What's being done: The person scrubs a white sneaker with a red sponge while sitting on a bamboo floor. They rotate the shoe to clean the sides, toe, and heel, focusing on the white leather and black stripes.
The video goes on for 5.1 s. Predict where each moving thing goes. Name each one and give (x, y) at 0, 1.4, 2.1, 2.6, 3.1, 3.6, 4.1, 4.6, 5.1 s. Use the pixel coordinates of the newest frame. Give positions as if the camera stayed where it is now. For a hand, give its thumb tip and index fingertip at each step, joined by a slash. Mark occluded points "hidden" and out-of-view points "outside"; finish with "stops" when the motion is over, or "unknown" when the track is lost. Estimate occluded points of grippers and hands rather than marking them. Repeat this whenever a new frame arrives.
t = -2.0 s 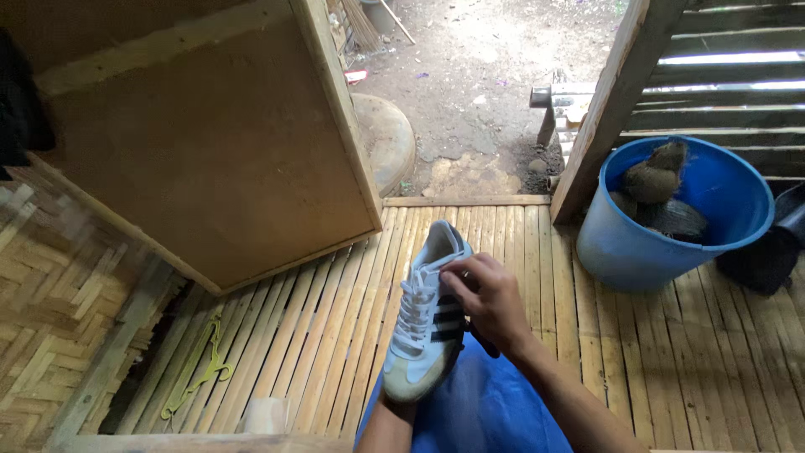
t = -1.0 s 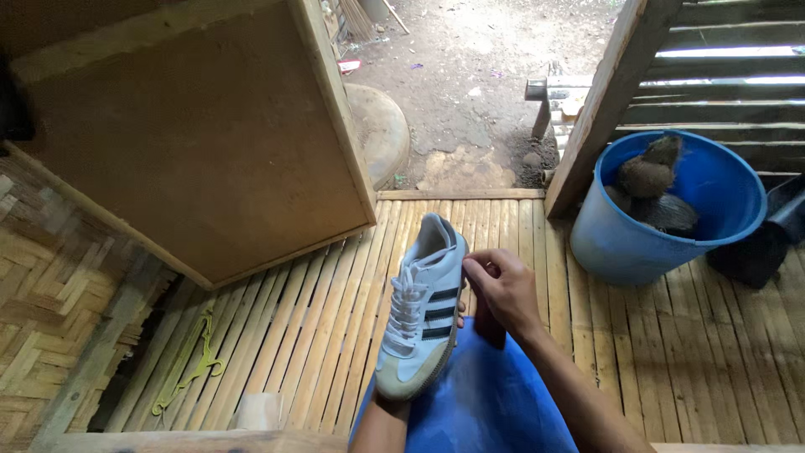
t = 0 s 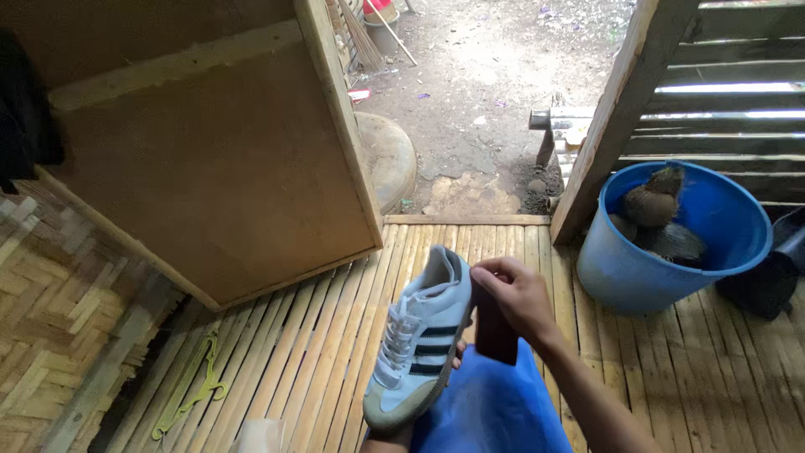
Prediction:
white sneaker with black stripes: (420, 340) (428, 346) (446, 340) (439, 320) (433, 324) (433, 319) (439, 319) (429, 317) (425, 313)
red sponge pad: (494, 332) (507, 336) (499, 350) (491, 394) (487, 424) (489, 425) (496, 424) (477, 434) (480, 402)
left hand: (428, 325)/(450, 315) (426, 329)/(453, 321) (426, 327)/(455, 320) (421, 308)/(453, 299) (420, 306)/(453, 297) (417, 306)/(451, 297) (416, 306)/(449, 296) (412, 303)/(445, 292) (406, 302)/(441, 292)
right hand: (475, 277)/(474, 274) (482, 273)/(480, 271) (489, 286)/(487, 286) (457, 338)/(457, 334) (449, 365)/(450, 357) (452, 366)/(455, 362) (453, 362)/(455, 358) (447, 370)/(448, 365) (459, 349)/(458, 344)

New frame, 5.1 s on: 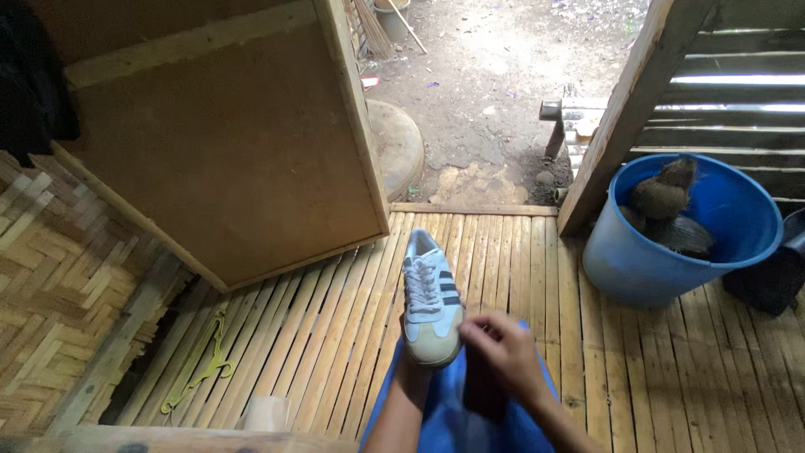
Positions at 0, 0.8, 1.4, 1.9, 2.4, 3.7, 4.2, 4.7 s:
white sneaker with black stripes: (430, 298) (444, 299) (442, 287) (447, 285) (443, 291) (428, 284) stops
red sponge pad: (484, 385) (484, 401) (472, 391) (470, 384) (474, 390) (483, 384) (496, 345) (499, 351)
left hand: (412, 287)/(446, 278) (413, 283)/(448, 274) (420, 283)/(450, 277) (424, 283)/(455, 280) (417, 283)/(452, 279) (393, 287)/(430, 265) (404, 290)/(427, 284) (405, 294)/(416, 288)
right hand: (464, 332)/(463, 328) (453, 335)/(458, 330) (445, 332)/(447, 327) (445, 332)/(448, 327) (451, 338)/(455, 333) (469, 331)/(473, 324) (491, 291)/(497, 287) (492, 291)/(498, 292)

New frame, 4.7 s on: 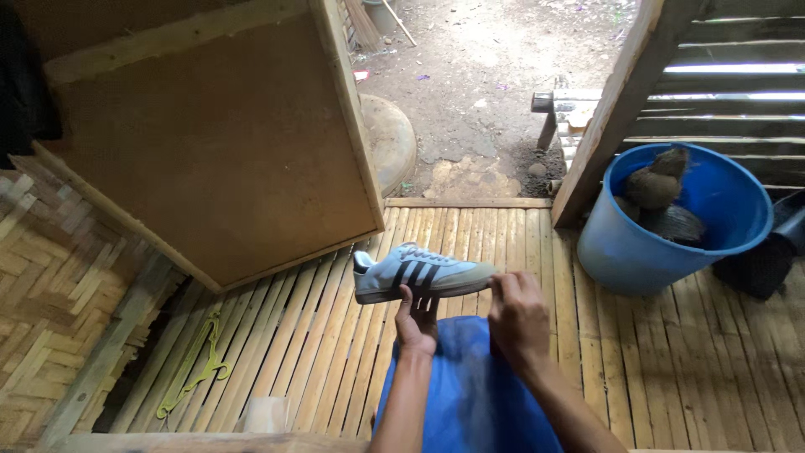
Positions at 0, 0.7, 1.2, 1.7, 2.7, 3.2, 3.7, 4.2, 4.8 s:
white sneaker with black stripes: (421, 276) (434, 278) (418, 293) (444, 303) (469, 302) (466, 301) (470, 303) stops
red sponge pad: (498, 340) (516, 343) (502, 359) (506, 341) (499, 382) (496, 382) (512, 377) (503, 379) (504, 373)
left hand: (403, 287)/(413, 281) (408, 285)/(423, 280) (401, 283)/(421, 270) (421, 282)/(450, 276) (443, 282)/(464, 288) (442, 284)/(459, 290) (449, 284)/(468, 292) stops
right hand: (490, 281)/(496, 282) (511, 278)/(514, 277) (479, 309)/(481, 307) (510, 294)/(510, 291) (468, 325)/(466, 316) (466, 328)/(464, 318) (488, 318)/(489, 310) (480, 319)/(480, 312) (481, 314)/(482, 305)

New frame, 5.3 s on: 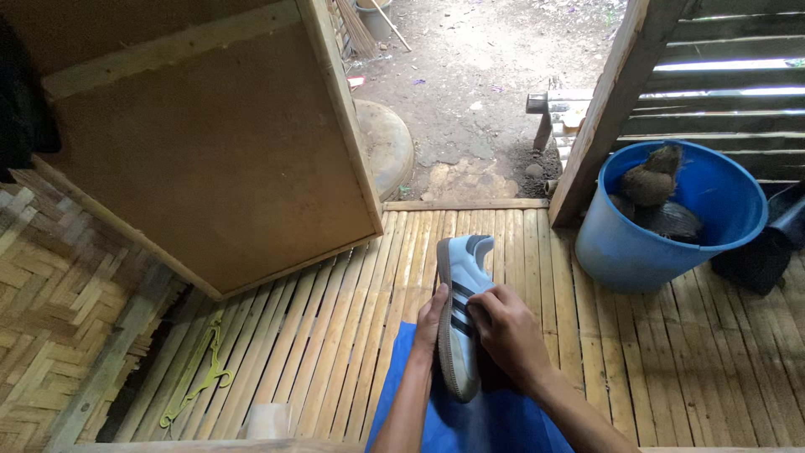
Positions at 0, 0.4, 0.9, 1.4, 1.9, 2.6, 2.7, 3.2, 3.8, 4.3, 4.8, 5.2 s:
white sneaker with black stripes: (462, 312) (470, 316) (467, 320) (470, 319) (471, 321) (469, 326) (472, 331) (472, 331) (476, 338) (475, 333) (465, 327) (461, 326)
red sponge pad: (493, 370) (492, 372) (495, 370) (499, 368) (506, 368) (510, 352) (510, 344) (517, 340) (534, 327) (538, 329) (531, 341) (529, 325)
left hand: (441, 288)/(462, 295) (454, 296)/(466, 296) (452, 293)/(468, 299) (454, 294)/(468, 298) (453, 293)/(471, 303) (454, 296)/(470, 304) (461, 300)/(473, 308) (456, 298)/(476, 310) (463, 304)/(482, 317) (457, 299)/(475, 312) (447, 294)/(477, 301) (444, 292)/(479, 295)
right hand: (470, 310)/(472, 305) (466, 308)/(469, 304) (474, 303)/(475, 299) (480, 304)/(480, 298) (486, 307)/(486, 302) (483, 287)/(486, 285) (487, 277)/(491, 275) (491, 278)/(493, 276) (510, 267)/(513, 267) (510, 280)/(512, 275) (496, 301)/(494, 292) (502, 279)/(500, 268)

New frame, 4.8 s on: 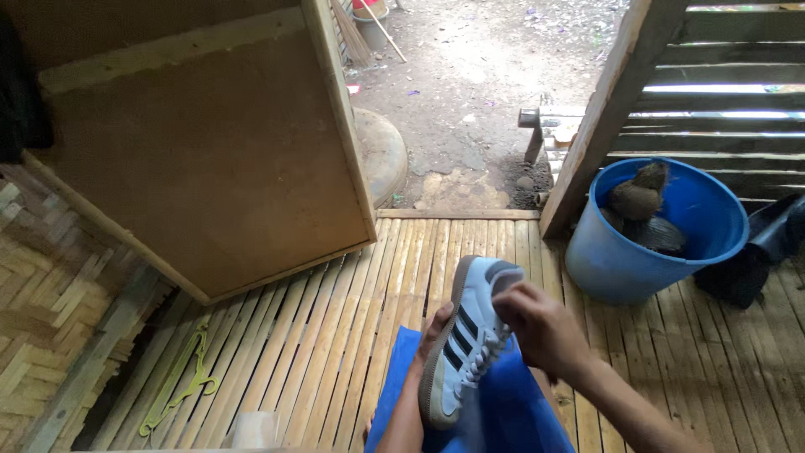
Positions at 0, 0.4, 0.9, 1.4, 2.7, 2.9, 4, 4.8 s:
white sneaker with black stripes: (465, 337) (462, 336) (464, 339) (471, 340) (491, 356) (491, 353) (488, 359) (490, 349)
red sponge pad: (533, 352) (532, 336) (530, 342) (547, 363) (553, 389) (552, 387) (567, 325) (561, 320)
left hand: (448, 303)/(478, 311) (445, 301)/(480, 305) (446, 301)/(481, 303) (456, 306)/(475, 321) (480, 325)/(489, 317) (476, 323)/(485, 317) (469, 332)/(485, 335) (477, 317)/(490, 321)
right hand: (499, 311)/(497, 303) (505, 290)/(503, 279) (496, 291)/(493, 279) (497, 313)/(491, 309) (507, 327)/(505, 319) (513, 326)/(508, 313) (527, 288)/(522, 294) (531, 255)/(532, 252)

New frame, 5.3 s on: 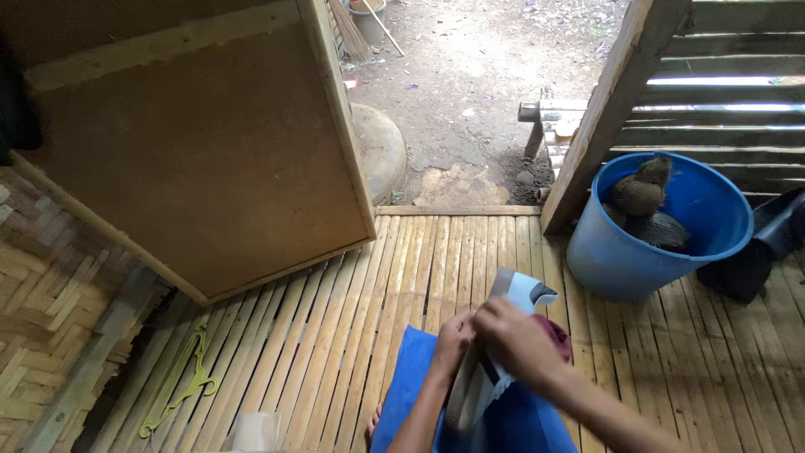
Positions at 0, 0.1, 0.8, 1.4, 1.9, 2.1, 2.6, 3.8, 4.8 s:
white sneaker with black stripes: (491, 359) (493, 361) (496, 361) (494, 371) (506, 344) (505, 344) (494, 360) (500, 378) (492, 392)
red sponge pad: (552, 337) (541, 351) (540, 350) (518, 343) (548, 387) (545, 369) (540, 327) (511, 317) (504, 346)
left hand: (477, 316)/(486, 318) (477, 316)/(486, 319) (477, 318)/(480, 323) (476, 319)/(476, 330) (474, 319)/(474, 330) (475, 317)/(478, 322) (486, 330)/(496, 318) (489, 339)/(495, 330) (487, 333)/(492, 322)
right hand: (486, 330)/(479, 320) (498, 306)/(495, 299) (515, 291)/(514, 286) (513, 292)/(509, 288) (485, 383)/(476, 365) (472, 385)/(458, 371) (508, 272)/(508, 271) (515, 262)/(519, 268) (513, 296)/(518, 288)

